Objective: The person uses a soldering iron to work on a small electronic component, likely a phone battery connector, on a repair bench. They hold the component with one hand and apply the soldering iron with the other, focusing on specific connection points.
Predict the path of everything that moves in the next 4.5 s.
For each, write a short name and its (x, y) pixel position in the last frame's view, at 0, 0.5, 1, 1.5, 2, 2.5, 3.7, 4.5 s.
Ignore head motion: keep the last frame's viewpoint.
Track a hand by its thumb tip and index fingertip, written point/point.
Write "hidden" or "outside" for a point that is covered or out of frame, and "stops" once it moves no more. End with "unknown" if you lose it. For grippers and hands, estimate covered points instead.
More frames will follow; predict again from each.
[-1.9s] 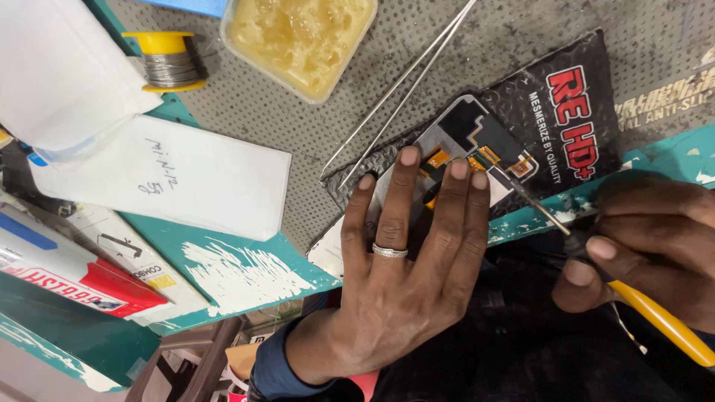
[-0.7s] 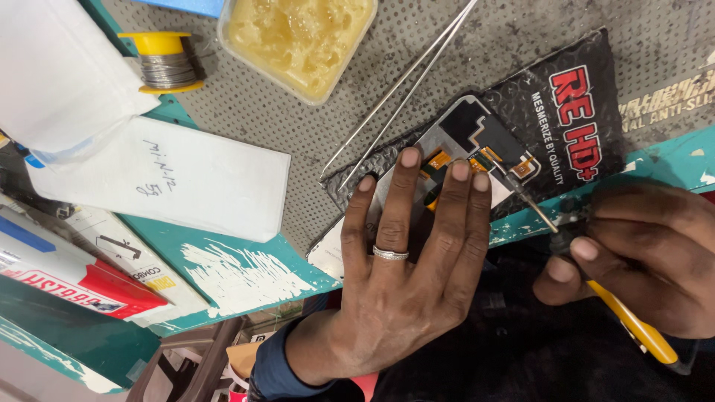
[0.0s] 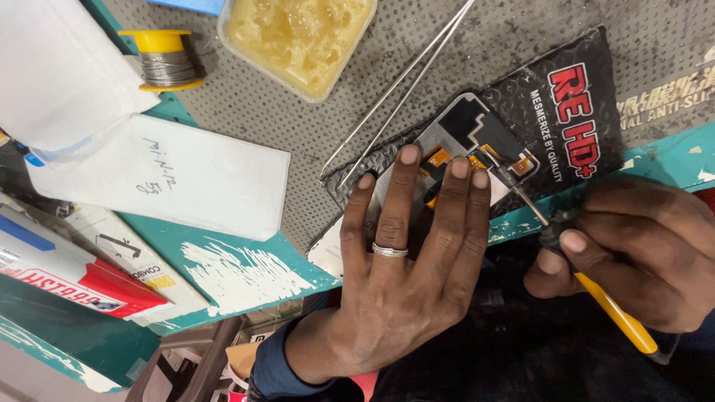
yellow-handled soldering iron: (578, 275) (587, 279) (701, 257) (665, 86) (660, 69) (710, 41) outside outside
left hand: (454, 234)/(469, 180) (455, 231)/(477, 174) (453, 220)/(467, 169) (473, 134)/(471, 88) (474, 121)/(468, 83) (482, 120)/(480, 73) (485, 130)/(479, 82) (469, 138)/(464, 92)
right hand: (538, 241)/(571, 234) (551, 243)/(580, 238) (654, 226)/(677, 202) (635, 50)/(668, 34) (631, 32)/(669, 14) (683, 1)/(704, 1) outside outside

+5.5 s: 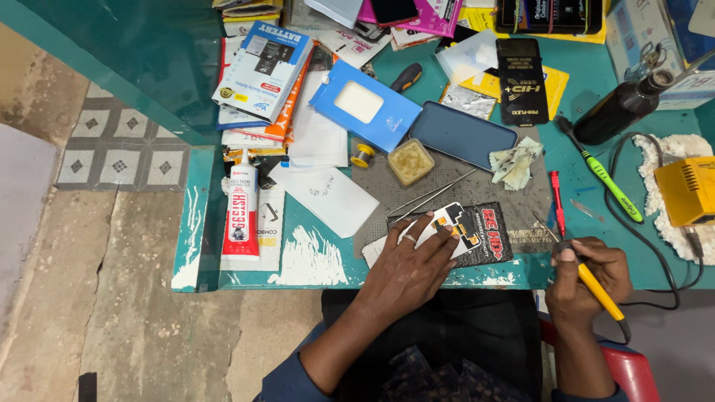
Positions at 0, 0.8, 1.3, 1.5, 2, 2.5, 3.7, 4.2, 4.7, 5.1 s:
yellow-handled soldering iron: (583, 271) (581, 269) (584, 266) (591, 265) (591, 263) (590, 266) (598, 270) (603, 265) (600, 264) (597, 265)
right hand: (566, 245)/(577, 250) (563, 245)/(575, 250) (570, 245)/(577, 252) (576, 243)/(584, 252) (575, 243)/(584, 251) (574, 245)/(582, 253) (582, 246)/(592, 257) (591, 244)/(599, 253) (586, 245)/(593, 254) (584, 245)/(592, 255)

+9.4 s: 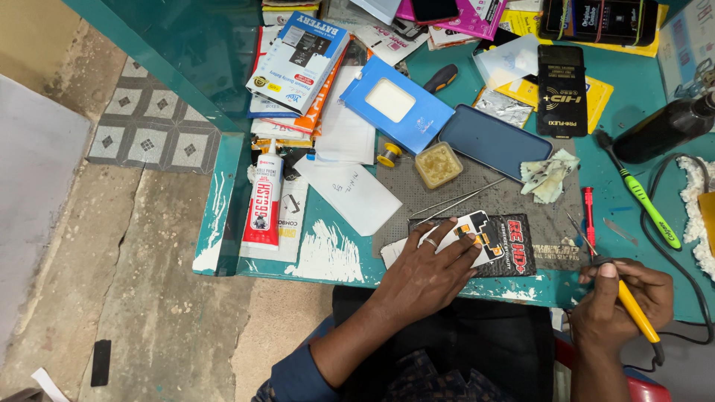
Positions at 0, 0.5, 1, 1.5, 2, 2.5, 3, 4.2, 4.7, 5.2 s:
yellow-handled soldering iron: (619, 286) (620, 287) (621, 287) (621, 286) (619, 287) (618, 287) (617, 287) (601, 290) (602, 288) (637, 294)
phone display assembly with orange flex cable: (441, 242) (441, 242) (441, 242) (441, 242) (441, 242) (441, 242) (441, 242) (441, 242) (447, 248) (456, 251)
left hand: (473, 274)/(475, 248) (473, 275)/(475, 249) (473, 275)/(475, 248) (473, 275)/(474, 248) (473, 275)/(474, 248) (472, 275)/(473, 250) (471, 274)/(474, 248) (473, 289)/(473, 252) (469, 290)/(483, 257) (482, 286)/(494, 257)
right hand: (607, 269)/(617, 277) (607, 268)/(616, 276) (606, 269)/(615, 277) (606, 270)/(616, 277) (606, 268)/(615, 276) (603, 269)/(613, 278) (603, 267)/(613, 276) (586, 268)/(597, 271) (588, 269)/(599, 275) (619, 278)/(629, 278)

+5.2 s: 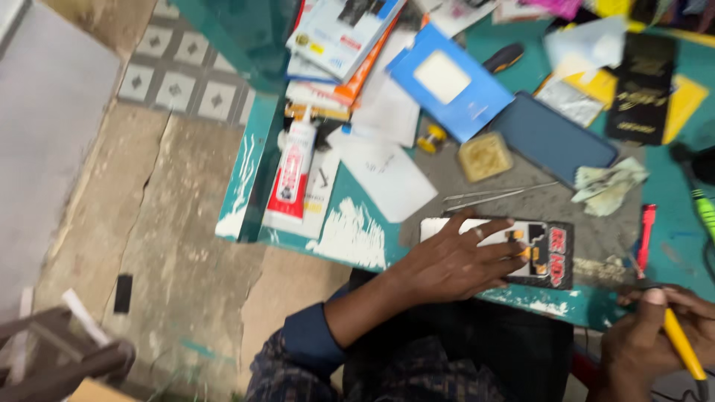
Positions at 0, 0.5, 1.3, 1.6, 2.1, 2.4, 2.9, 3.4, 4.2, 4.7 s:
yellow-handled soldering iron: (668, 318) (667, 331) (666, 332) (665, 331) (663, 328) (661, 327) (659, 326) (658, 325) (652, 377) (572, 392)
left hand: (504, 287)/(522, 260) (499, 296)/(518, 267) (499, 297)/(517, 268) (499, 297)/(517, 268) (500, 295)/(518, 266) (499, 295)/(516, 267) (499, 295)/(517, 266) (499, 295)/(516, 265) (479, 304)/(501, 272) (475, 313)/(501, 279)
right hand: (653, 299)/(663, 300) (651, 311)/(654, 312) (649, 313)/(655, 312) (652, 313)/(658, 311) (648, 311)/(653, 312) (647, 308)/(651, 309) (645, 307)/(651, 308) (644, 303)/(651, 307) (628, 353)/(647, 350) (542, 364)/(561, 371)

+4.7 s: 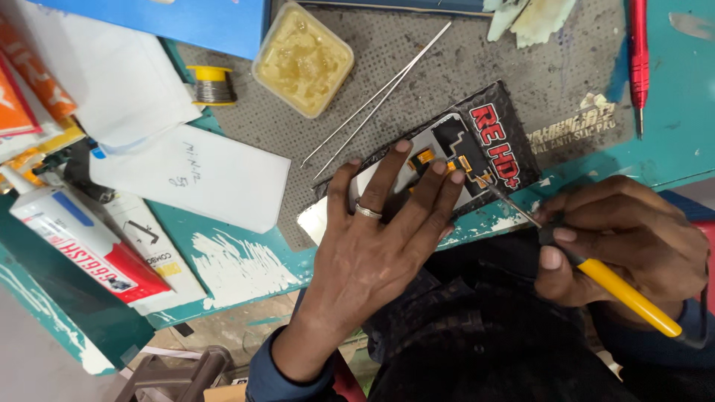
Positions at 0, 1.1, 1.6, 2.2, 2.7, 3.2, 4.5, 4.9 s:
yellow-handled soldering iron: (584, 264) (577, 279) (568, 283) (557, 280) (555, 279) (553, 278) (552, 275) (548, 272)
right hand: (540, 244)/(566, 242) (540, 259)/(549, 250) (535, 255)/(544, 252) (525, 254)/(536, 251) (521, 255)/(537, 254) (522, 251)/(530, 246) (520, 254)/(531, 244) (517, 247)/(529, 241)

